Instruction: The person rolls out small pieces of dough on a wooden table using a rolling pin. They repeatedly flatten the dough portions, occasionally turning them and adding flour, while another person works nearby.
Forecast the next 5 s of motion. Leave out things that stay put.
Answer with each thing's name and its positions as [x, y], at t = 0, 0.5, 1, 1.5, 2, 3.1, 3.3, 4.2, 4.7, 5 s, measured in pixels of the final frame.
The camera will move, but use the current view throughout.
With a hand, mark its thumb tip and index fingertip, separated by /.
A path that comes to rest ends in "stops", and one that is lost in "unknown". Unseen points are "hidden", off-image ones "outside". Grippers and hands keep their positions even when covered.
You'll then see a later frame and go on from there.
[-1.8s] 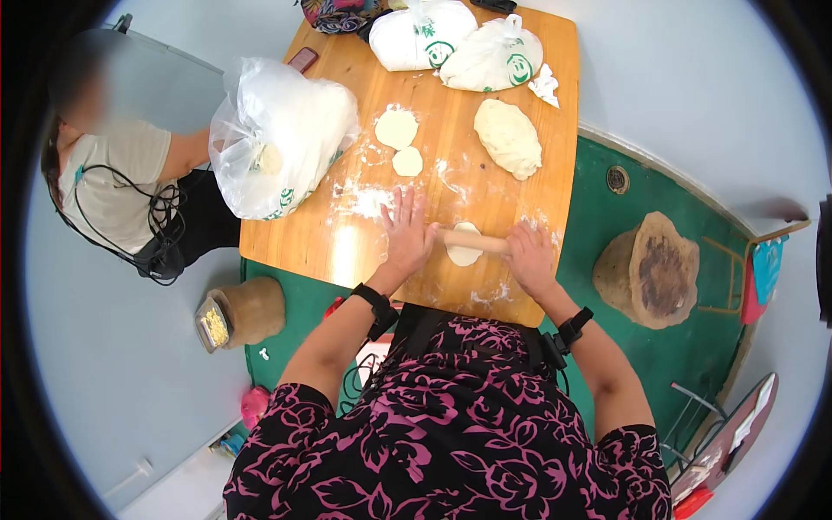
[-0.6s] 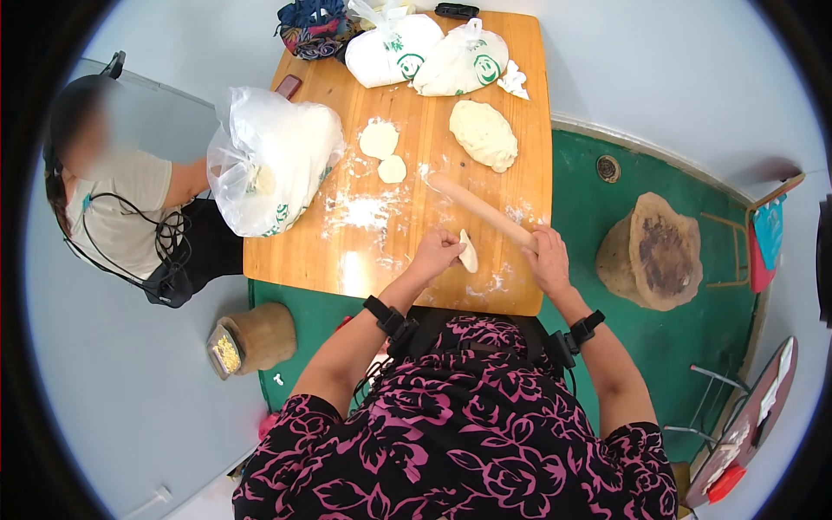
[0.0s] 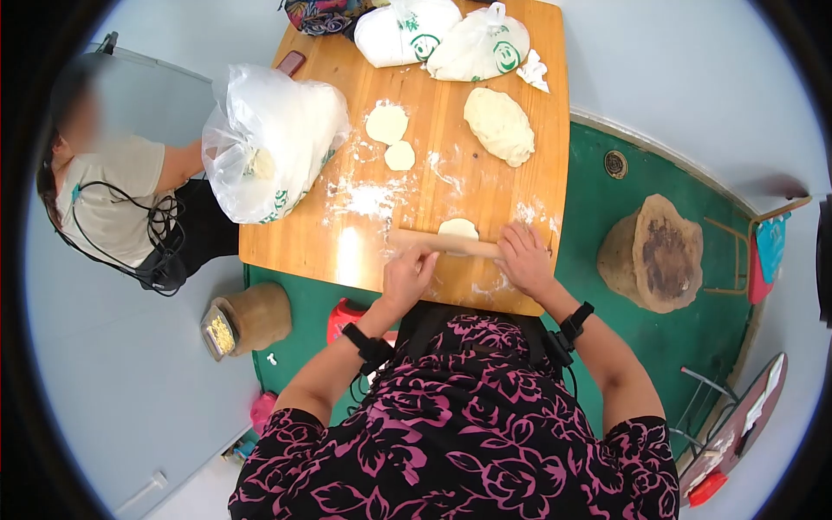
wooden rolling pin: [458, 244] [457, 241] [460, 235] [467, 227] [471, 226] [500, 209] [500, 209] [466, 214] [470, 210] [483, 197]
left hand: [436, 258]/[426, 244] [439, 251]/[419, 217] unknown
right hand: [499, 263]/[503, 240] [492, 266]/[497, 232] [490, 243]/[500, 213] [491, 239]/[502, 206] [497, 241]/[505, 213] [528, 247]/[542, 236] [528, 246]/[543, 236] [508, 220]/[525, 199] [510, 218]/[523, 195] [513, 231]/[525, 213]

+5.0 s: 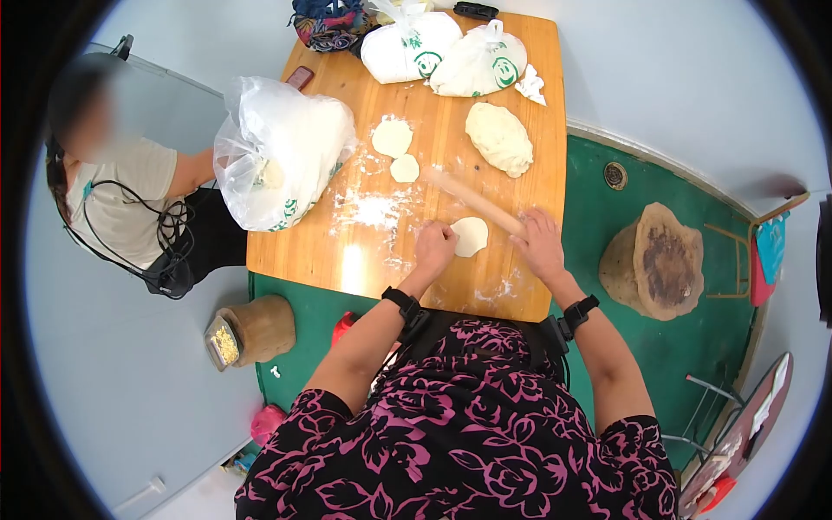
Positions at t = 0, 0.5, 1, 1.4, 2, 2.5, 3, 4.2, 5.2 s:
wooden rolling pin: [485, 207] [495, 201] [494, 196] [493, 195] [461, 234] [461, 236] [459, 238] [503, 196] [459, 245]
flat round dough piece: [468, 237] [457, 220] [405, 230] [454, 223] [456, 227] [453, 225] [453, 225] [453, 222] [459, 244]
left hand: [455, 237]/[445, 233] [443, 207]/[438, 208] [400, 236]/[396, 237] [447, 246]/[451, 237] [459, 292]/[455, 252] [435, 229]/[421, 203] [437, 243]/[415, 214] [468, 241]/[465, 235] [471, 302]/[471, 271]
right hand: [514, 239]/[525, 221] [520, 239]/[532, 226] [520, 237]/[533, 225] [520, 237]/[533, 225] [500, 256]/[506, 236] [490, 257]/[492, 227] [491, 253]/[495, 220] [532, 242]/[540, 225] [497, 254]/[496, 230]

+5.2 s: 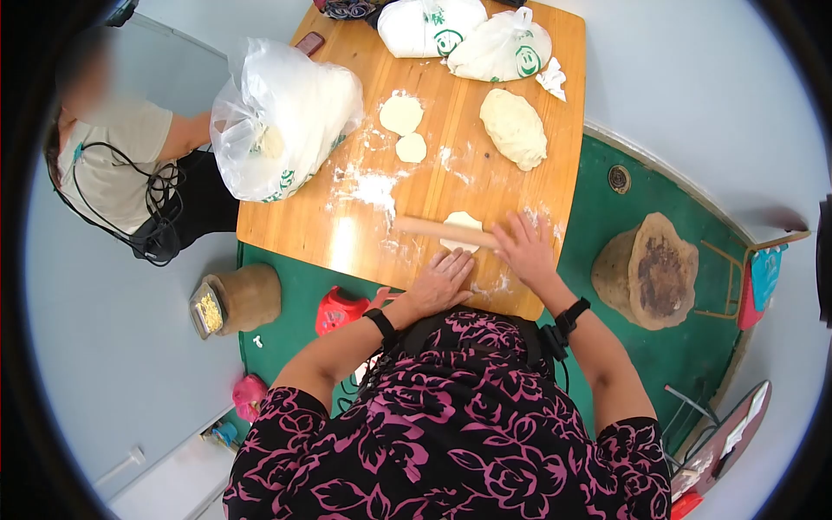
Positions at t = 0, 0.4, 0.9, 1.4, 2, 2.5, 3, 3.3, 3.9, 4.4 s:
wooden rolling pin: [460, 234] [460, 234] [462, 218] [459, 211] [456, 218] [502, 209] [500, 205] [466, 233] [469, 207] [514, 198]
left hand: [467, 293]/[470, 262] [463, 291]/[466, 261] [464, 289]/[467, 259] [464, 290]/[466, 262] [441, 250]/[432, 236] [456, 231]/[447, 226] [452, 247]/[449, 239] [453, 271]/[455, 251] [451, 276]/[460, 247] [471, 225]/[472, 210]
right hand: [499, 248]/[501, 222] [491, 252]/[497, 221] [493, 223]/[504, 191] [483, 211]/[493, 179] [490, 232]/[495, 211] [530, 240]/[542, 222] [529, 237]/[540, 222] [496, 254]/[504, 229] [493, 214]/[505, 187] [531, 239]/[548, 227]

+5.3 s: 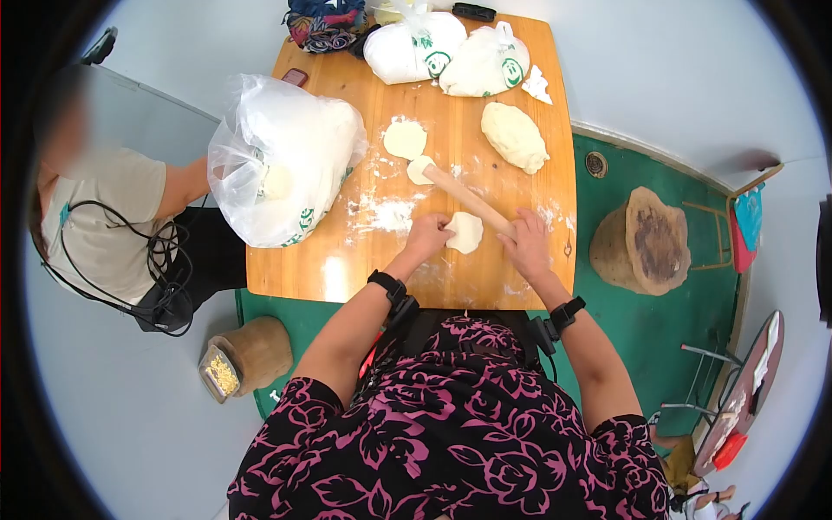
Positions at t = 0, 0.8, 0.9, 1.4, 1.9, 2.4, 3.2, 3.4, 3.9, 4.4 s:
wooden rolling pin: [477, 205] [473, 221] [470, 231] [472, 232] [510, 205] [530, 216] [482, 226] [494, 218] [542, 219] [533, 223]
flat round dough piece: [463, 233] [473, 237] [473, 236] [472, 237] [475, 236] [491, 231] [476, 237] [471, 236] [470, 214] [468, 248]
left hand: [451, 232]/[449, 225] [456, 282]/[464, 248] [456, 284]/[462, 249] [456, 288]/[462, 251] [459, 227]/[453, 216] [483, 218]/[476, 210] [458, 238]/[455, 237] [458, 231]/[455, 233] [459, 208]/[455, 202] [465, 231]/[462, 227]
right hand: [500, 238]/[513, 225] [501, 230]/[513, 202] [492, 249]/[502, 219] [485, 259]/[489, 229] [527, 242]/[542, 230] [544, 251]/[558, 240] [498, 254]/[505, 225] [508, 243]/[518, 214] [547, 239]/[558, 225] [532, 243]/[548, 228]

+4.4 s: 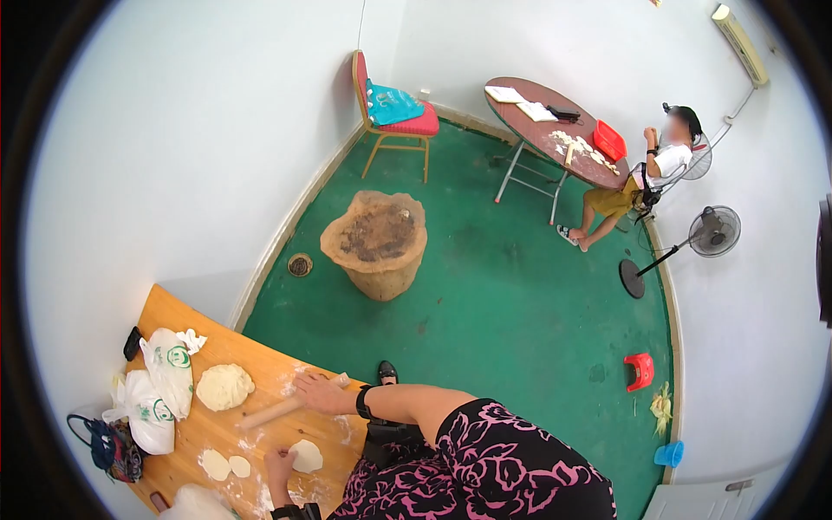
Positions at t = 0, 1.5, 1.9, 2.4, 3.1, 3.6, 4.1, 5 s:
wooden rolling pin: [290, 404] [293, 437] [292, 437] [295, 438] [294, 442] [300, 444] [291, 432] [293, 415]
right hand: [307, 410]/[298, 391] [300, 440]/[287, 422] [304, 441]/[285, 422] [306, 442]/[287, 424] [310, 445]/[286, 429] [317, 447]/[293, 433] [308, 436]/[292, 419] [308, 421]/[294, 398]

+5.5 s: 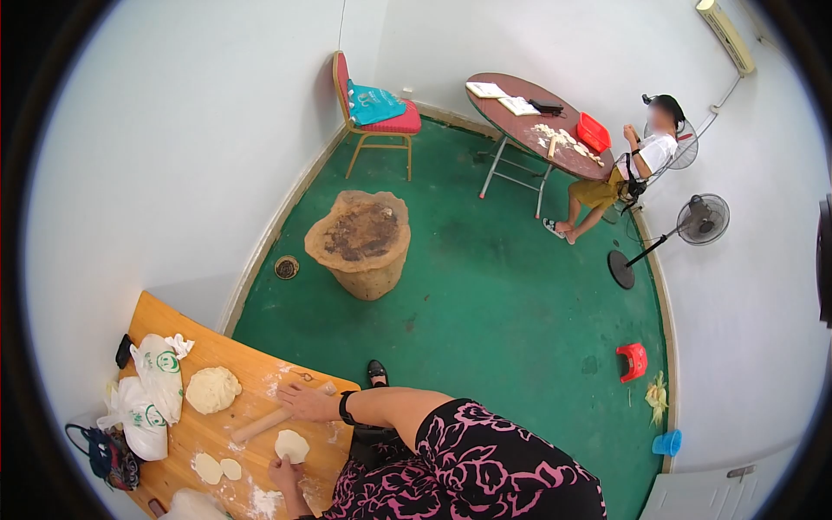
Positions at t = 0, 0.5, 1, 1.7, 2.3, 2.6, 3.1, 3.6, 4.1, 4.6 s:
wooden rolling pin: [279, 415] [280, 414] [281, 415] [280, 415] [280, 415] [280, 415] [275, 419] [267, 424] [271, 442] [270, 435]
left hand: [283, 453]/[284, 459] [294, 459]/[296, 461] [293, 459]/[289, 461] [330, 476]/[305, 453] [303, 459]/[285, 453] [303, 459]/[288, 454] [287, 450]/[285, 454] [282, 460]/[279, 454] stops
right hand: [295, 421]/[281, 400] [294, 419]/[282, 401] [295, 420]/[281, 400] [296, 419]/[281, 400] [294, 419]/[281, 401] [294, 419]/[282, 402] [294, 413]/[287, 402] [294, 419]/[283, 406] [286, 435]/[268, 418] [288, 426]/[276, 414]

